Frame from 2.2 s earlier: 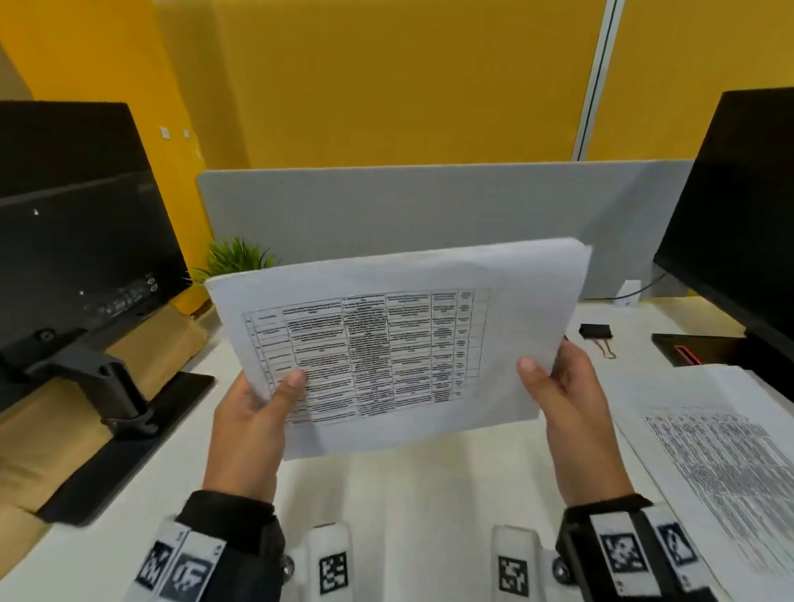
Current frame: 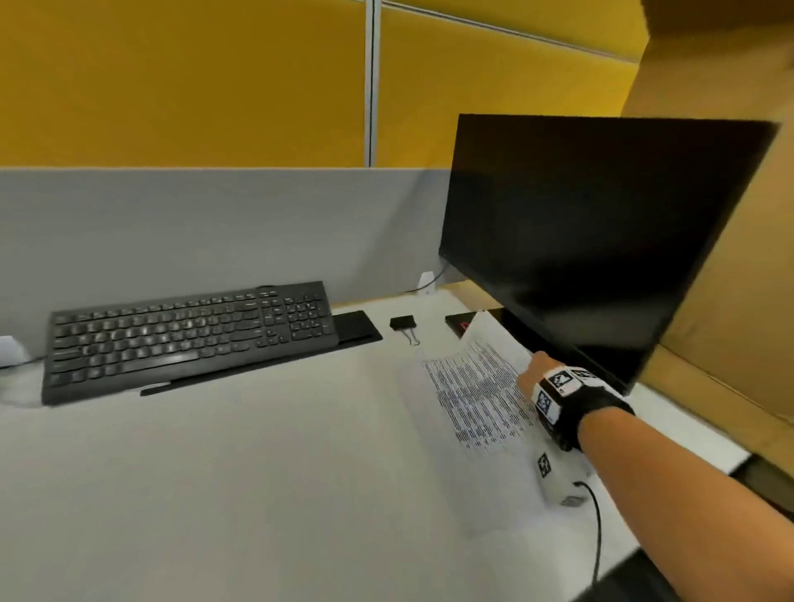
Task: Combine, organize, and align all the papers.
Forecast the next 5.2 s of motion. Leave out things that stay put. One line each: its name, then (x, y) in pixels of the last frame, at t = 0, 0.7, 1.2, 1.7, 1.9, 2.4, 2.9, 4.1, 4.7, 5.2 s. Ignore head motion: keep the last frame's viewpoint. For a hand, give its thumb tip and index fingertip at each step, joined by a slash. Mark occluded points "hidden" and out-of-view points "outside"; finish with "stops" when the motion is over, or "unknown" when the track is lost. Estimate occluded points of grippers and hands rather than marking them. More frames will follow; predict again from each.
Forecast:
stack of printed papers: hidden hidden hidden (177, 333) (174, 351) (186, 383) (187, 383) (169, 390) (178, 394) (165, 410)

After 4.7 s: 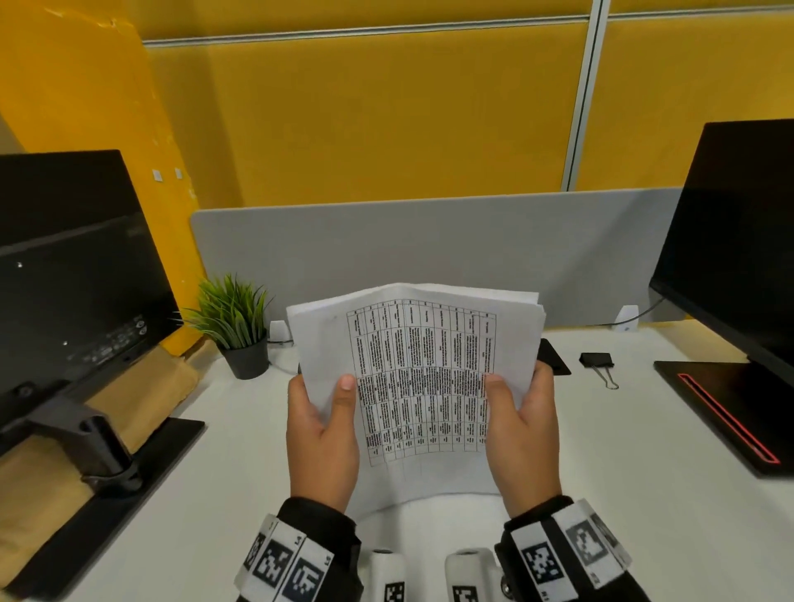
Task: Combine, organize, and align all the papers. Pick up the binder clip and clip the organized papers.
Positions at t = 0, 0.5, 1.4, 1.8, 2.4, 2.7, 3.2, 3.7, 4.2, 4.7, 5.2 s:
stack of printed papers: (419, 395) (424, 409) (417, 434) (413, 423) (420, 433) (427, 433) (444, 361) (431, 383) (418, 371) (416, 360) (412, 377)
black binder clip: (597, 362) (597, 362) (597, 362) (597, 362) (597, 362) (597, 362) (597, 362) (597, 362) (594, 353) (590, 340) (583, 319)
left hand: (349, 376)/(335, 357) (400, 358)/(360, 255) (336, 431)/(325, 406) (331, 423)/(318, 397) (330, 427)/(327, 407) (386, 400)/(383, 391) (378, 338)/(365, 310) (387, 375)/(376, 350) (388, 371)/(380, 342) (385, 367)/(378, 335) (377, 363)/(363, 343)
right hand: (491, 373)/(501, 353) (471, 367)/(472, 367) (507, 415)/(526, 388) (513, 420)/(514, 384) (531, 426)/(552, 390) (435, 393)/(430, 322) (513, 329)/(519, 296) (492, 365)/(504, 337) (571, 345)/(579, 345) (585, 373)/(591, 369) (520, 327)/(570, 279)

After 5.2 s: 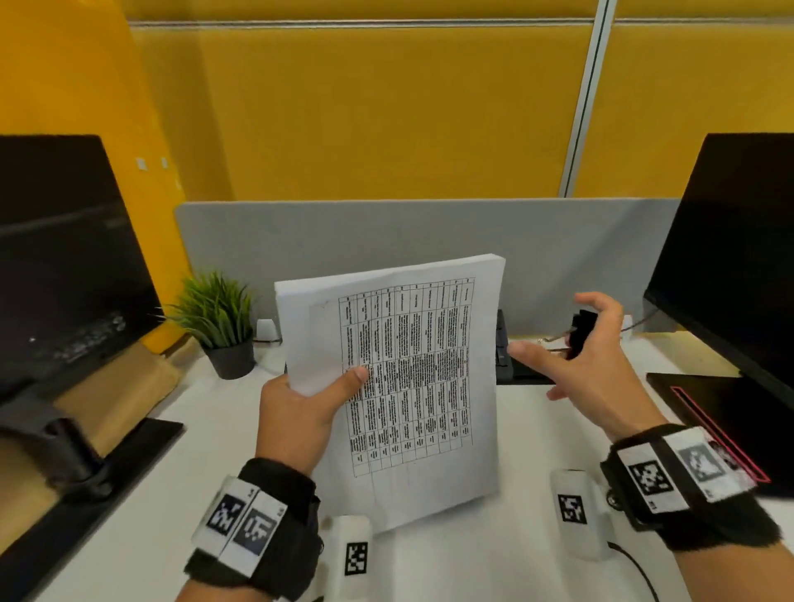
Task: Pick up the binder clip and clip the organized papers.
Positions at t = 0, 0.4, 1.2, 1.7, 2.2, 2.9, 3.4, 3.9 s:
stack of printed papers: (399, 387) (409, 410) (427, 404) (484, 435) (461, 442) (504, 480) (502, 484) (492, 487)
black binder clip: (581, 333) (463, 353) (451, 440) (426, 453) (527, 339) (536, 349) (522, 347) (520, 350)
left hand: (364, 371)/(349, 350) (391, 387)/(375, 367) (401, 379)/(385, 360) (428, 391)/(426, 405) (430, 414)/(421, 395) (472, 445)/(446, 425) (457, 451)/(448, 414) (461, 453)/(450, 411)
right hand: (515, 338)/(567, 290) (444, 368)/(442, 310) (466, 451)/(448, 375) (444, 470)/(407, 420) (531, 361)/(545, 293) (544, 377)/(506, 268) (593, 275)/(477, 291) (509, 460)/(474, 317)

